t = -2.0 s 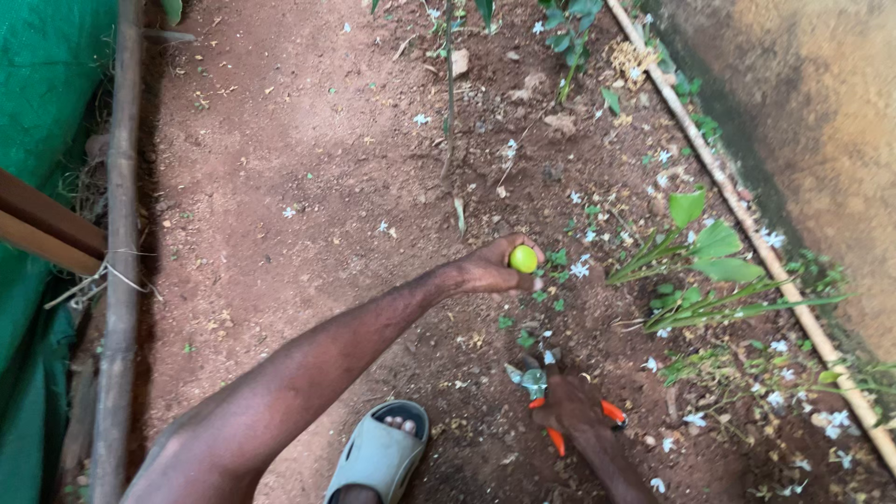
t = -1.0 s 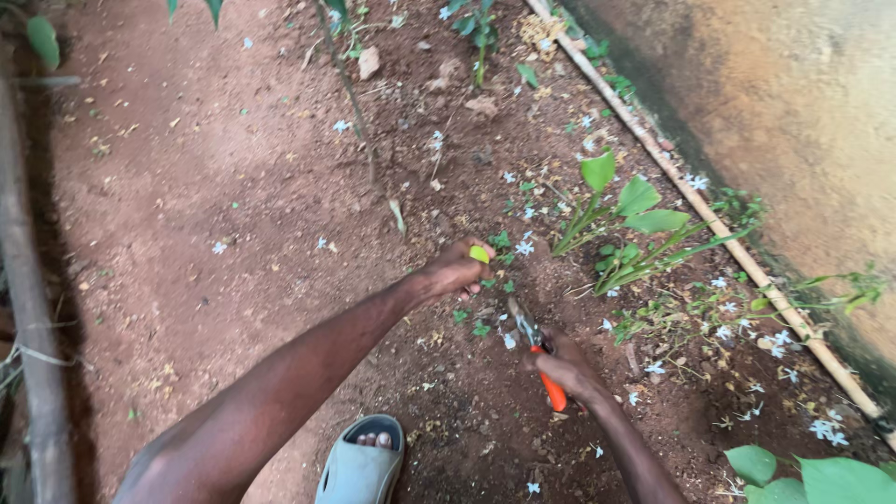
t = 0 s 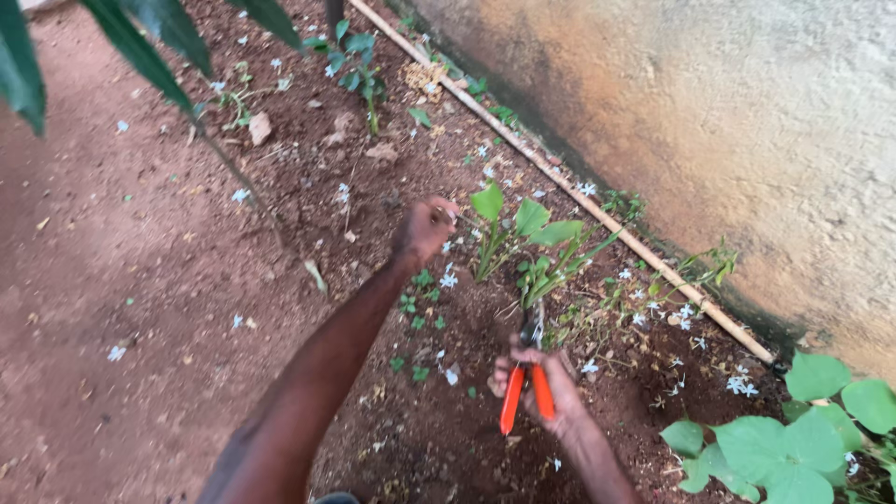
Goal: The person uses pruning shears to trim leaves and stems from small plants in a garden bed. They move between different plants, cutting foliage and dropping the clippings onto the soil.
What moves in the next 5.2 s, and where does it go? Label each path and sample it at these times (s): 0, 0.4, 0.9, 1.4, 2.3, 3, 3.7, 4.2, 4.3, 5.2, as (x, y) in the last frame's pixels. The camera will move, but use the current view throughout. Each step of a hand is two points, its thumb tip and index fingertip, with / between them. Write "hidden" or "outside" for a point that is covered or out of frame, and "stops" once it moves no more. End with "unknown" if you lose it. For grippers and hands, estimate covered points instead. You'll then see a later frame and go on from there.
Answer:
orange-handled pruning shears: (529, 358) (523, 364) (519, 305) (528, 355) (577, 467) (577, 467) (566, 458) (601, 417) (577, 410) (522, 309)
yellow-green lime: hidden hidden hidden hidden (548, 390) (509, 348) (529, 361) hidden hidden hidden
long light-green leaf: (556, 232) (556, 232) (580, 248) (506, 170) (619, 382) (736, 398) stops
left hand: (450, 213)/(456, 210) (511, 206)/(510, 203) (562, 256)/(564, 255) (494, 177)/(497, 179) (591, 411)/(589, 408) (559, 334)/(545, 337) (567, 361)/(573, 357) (488, 337)/(490, 328) (484, 340)/(478, 330) (463, 287)/(455, 271)
right hand: (516, 351)/(506, 340) (515, 362)/(519, 359) (514, 335)/(522, 336) (512, 365)/(528, 372) (605, 397)/(598, 403) (656, 417)/(650, 422) (569, 464)/(567, 487) (597, 416)/(584, 417) (581, 400)/(557, 417) (535, 341)/(565, 316)

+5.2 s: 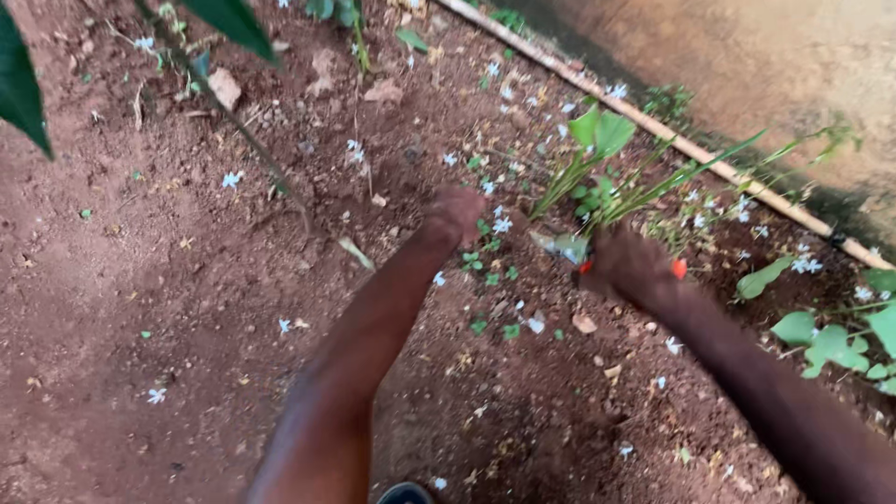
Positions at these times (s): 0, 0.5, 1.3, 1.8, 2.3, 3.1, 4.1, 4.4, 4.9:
orange-handled pruning shears: (588, 258) (548, 223) (461, 213) (463, 206) (385, 283) (120, 321) (193, 157) (183, 145) (123, 109)
left hand: (474, 235)/(462, 220) (408, 238)/(416, 218) (596, 468)/(598, 387) outside/(624, 422) (232, 403)/(244, 383) (56, 368)/(67, 297) outside outside outside
right hand: (576, 279)/(600, 247) (547, 250)/(566, 206) (463, 220)/(469, 196) (466, 209)/(468, 181) (395, 285)/(395, 243) (241, 290)/(211, 239) (232, 177)/(237, 143) (227, 174)/(244, 140) (204, 149)/(230, 129)

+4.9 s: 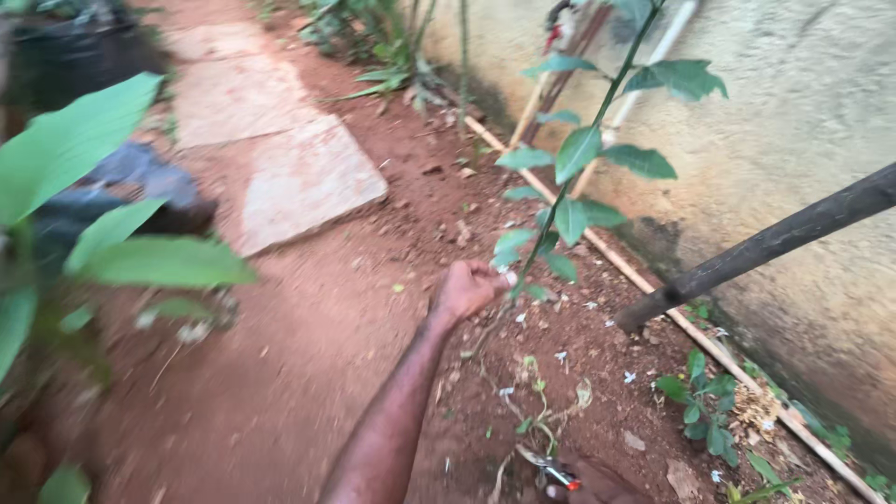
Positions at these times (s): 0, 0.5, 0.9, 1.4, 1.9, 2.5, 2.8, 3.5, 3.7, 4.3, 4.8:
orange-handled pruning shears: (563, 477) (556, 386) (559, 356) (571, 344) (548, 349) (541, 357) (546, 369) (555, 322) (558, 315) (563, 319) (563, 341)
yellow-green lime: hidden hidden hidden (458, 277) (464, 272) (466, 298) (458, 292) (484, 267) (483, 270) stops
small citrus leaf: hidden hidden hidden (504, 287) (511, 268) (507, 292) (494, 283) (475, 369) stops
green citrus leaf: hidden (511, 258) (511, 258) (511, 258) (511, 258) (511, 258) (511, 258) (509, 254) (511, 260) (511, 269) (492, 299)
left hand: (501, 284)/(496, 282) (493, 300)/(494, 298) (503, 302)/(495, 297) (504, 282)/(505, 281) (501, 265)/(506, 266) (509, 302)/(505, 303) (496, 292)/(497, 295) (527, 231)/(527, 261) (532, 258)/(524, 265) (528, 267)/(521, 271) (523, 269)/(522, 254)
right hand: (560, 484)/(576, 458) (532, 373)/(544, 395) (534, 348)/(545, 360) (555, 334)/(556, 355) (536, 329)/(526, 356) (519, 340)/(525, 369) (527, 358)/(534, 384) (534, 307)/(534, 333) (535, 305)/(546, 328) (540, 316)/(550, 334) (544, 336)/(554, 356)

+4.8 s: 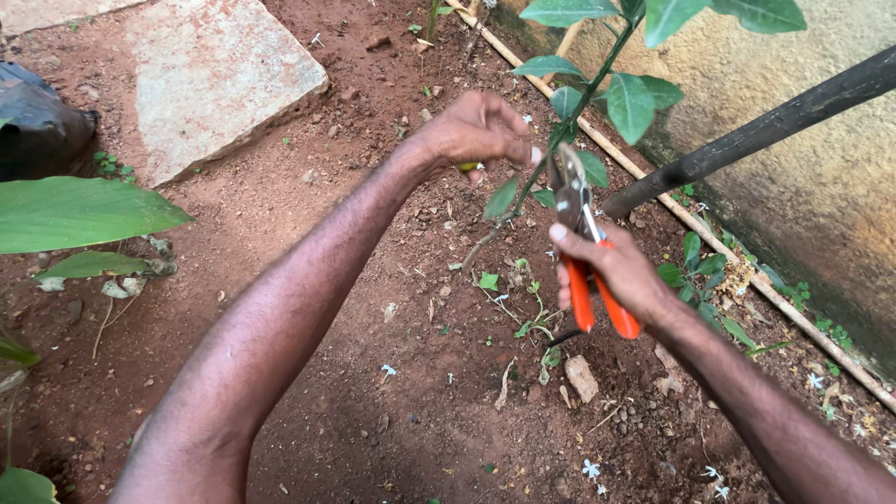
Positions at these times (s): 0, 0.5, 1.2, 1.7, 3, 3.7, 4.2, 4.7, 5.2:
orange-handled pruning shears: (581, 238) (579, 235) (589, 227) (550, 225) (569, 238) (578, 238) (589, 232) (570, 194) (575, 177)
yellow-green lime: (466, 165) (522, 153) (497, 146) hidden (481, 158) (483, 159) (488, 140) (494, 116) (493, 115)
green citrus leaf: (501, 197) (407, 333) stops
green citrus leaf: (566, 102) (574, 92) (534, 88) (537, 97) (436, 278) stops
small dark citrus leaf: hidden hidden (556, 135) (556, 135) (556, 135) (550, 140) (514, 95) (498, 133) (482, 171)
narrow citrus leaf: (546, 66) (546, 66) (546, 66) (546, 66) (546, 66) (546, 66) (546, 66) (558, 46) (531, 59)
left hand: (527, 156)/(519, 137) (565, 115)/(569, 110) (540, 115)/(537, 114) (543, 105)/(523, 117) (524, 113)/(531, 120) (536, 147)/(537, 152) (518, 125)/(516, 119) (562, 57)/(554, 66) (549, 66)/(535, 80)
right hand: (560, 234)/(569, 255) (555, 227)/(563, 255) (565, 221)/(566, 253) (527, 212)/(523, 241) (553, 231)/(537, 254) (551, 241)/(575, 261) (561, 237)/(579, 254) (549, 192)/(540, 229) (552, 157)/(546, 198)

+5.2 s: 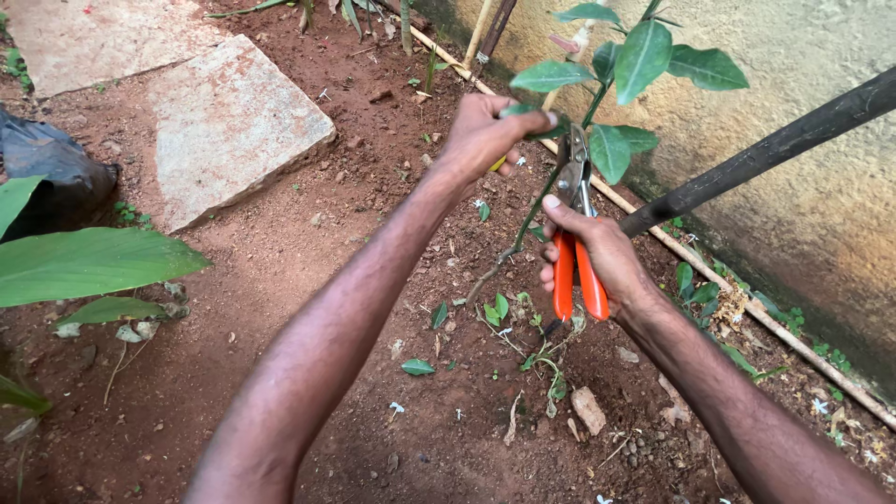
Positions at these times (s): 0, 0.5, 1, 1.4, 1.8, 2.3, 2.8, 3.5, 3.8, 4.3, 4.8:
orange-handled pruning shears: (574, 218) (583, 216) (579, 243) (629, 243) (649, 203) (637, 186) (634, 200) (589, 232) (578, 231) (574, 235) (571, 227)
yellow-green lime: (497, 164) (480, 168) (505, 173) (503, 186) (502, 198) (518, 216) (489, 217) (445, 194) stops
narrow citrus leaf: (529, 116) (526, 143) hidden hidden hidden hidden hidden hidden hidden hidden hidden
oval citrus leaf: (608, 153) (608, 153) (608, 153) (612, 157) (572, 166) (594, 180) (556, 211) (498, 168) (499, 172) (503, 174) (500, 166)
left hand: (546, 121)/(534, 132) (531, 132)/(524, 141) (540, 129)/(544, 114) (609, 136)/(587, 166) (561, 162)/(548, 182) (581, 184)/(577, 191) (549, 204)/(538, 216) (487, 168)/(486, 177) (489, 172)/(486, 182) (489, 175)/(486, 183) (488, 167)/(486, 175)
right hand: (552, 202)/(549, 238) (549, 213)/(566, 236) (553, 249)/(562, 264) (603, 244)/(628, 237) (643, 216)/(680, 206) (648, 179)/(668, 179) (644, 212)/(656, 198) (559, 238)/(574, 260) (543, 236)/(564, 256) (549, 231)/(551, 245) (549, 236)/(557, 238)

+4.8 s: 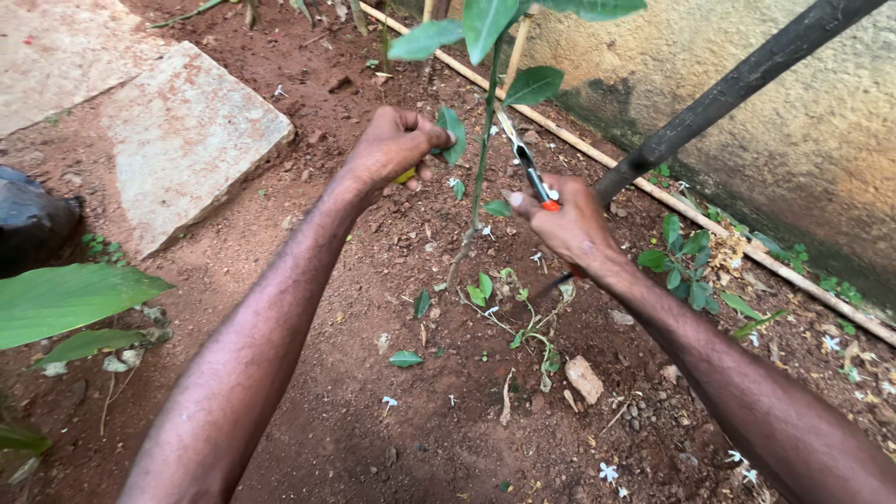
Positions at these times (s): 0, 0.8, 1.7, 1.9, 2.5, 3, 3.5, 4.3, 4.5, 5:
orange-handled pruning shears: (540, 190) (550, 182) (544, 179) (550, 178) (538, 179) (540, 177) (549, 169) (549, 142) (552, 144) (554, 134)
yellow-green lime: (405, 175) (431, 111) (427, 100) (432, 107) (433, 106) (436, 118) (427, 118) hidden hidden hidden
oval citrus leaf: (449, 134) (474, 65) (454, 68) (475, 75) (473, 75) (483, 95) (475, 92) (467, 71) (465, 68) (486, 99)
pointed citrus leaf: (426, 39) (444, 33) (411, 27) (436, 41) (434, 39) (445, 54) (443, 51) (435, 30) (428, 23) (423, 53)
left hand: (444, 137)/(444, 147) (453, 56)/outside (455, 43)/(472, 34) (468, 53)/(480, 45) (471, 51)/(480, 46) (477, 77)/(492, 72) (470, 70)/(484, 65) (463, 52)/(463, 38) (470, 49)/(467, 37) (489, 82)/(495, 68)
right hand: (518, 202)/(527, 204) (520, 187)/(529, 197) (518, 183)/(539, 170) (524, 185)/(540, 199) (515, 178)/(509, 208) (505, 179)/(521, 207) (515, 172)/(518, 187) (515, 132)/(519, 171) (524, 142)/(514, 181) (524, 135)/(518, 156)

